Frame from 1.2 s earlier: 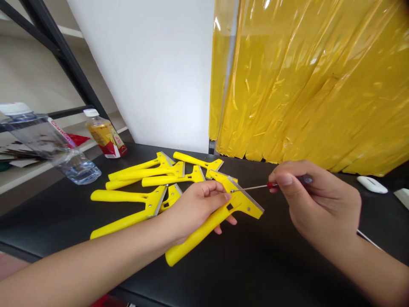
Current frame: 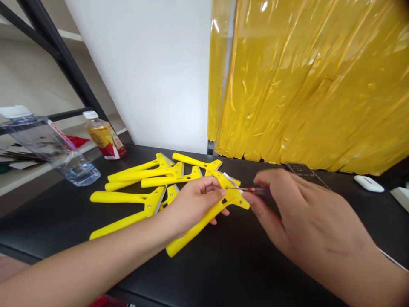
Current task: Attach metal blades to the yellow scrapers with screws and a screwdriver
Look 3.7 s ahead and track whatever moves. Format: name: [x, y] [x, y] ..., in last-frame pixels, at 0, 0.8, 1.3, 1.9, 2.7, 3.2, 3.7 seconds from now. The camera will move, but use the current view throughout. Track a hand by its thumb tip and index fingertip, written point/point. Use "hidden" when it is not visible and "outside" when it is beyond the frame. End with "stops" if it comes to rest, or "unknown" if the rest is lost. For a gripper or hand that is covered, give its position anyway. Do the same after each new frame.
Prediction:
yellow scraper with metal blade: [214, 210] [213, 208] [212, 208] [213, 205] [214, 203] [223, 220] [226, 198]
small red-handled screwdriver: [254, 190] [251, 191] [251, 198] [250, 192] [252, 191] hidden hidden
left hand: [230, 191]/[226, 195] [230, 189]/[224, 194] [228, 188]/[224, 193] [229, 186]/[225, 190] [227, 185]/[223, 189] [245, 211]/[236, 206] [244, 189]/[246, 177]
right hand: [252, 194]/[258, 194] [253, 197]/[260, 204] [251, 200]/[265, 207] [252, 197]/[265, 205] [251, 194]/[261, 200] unknown

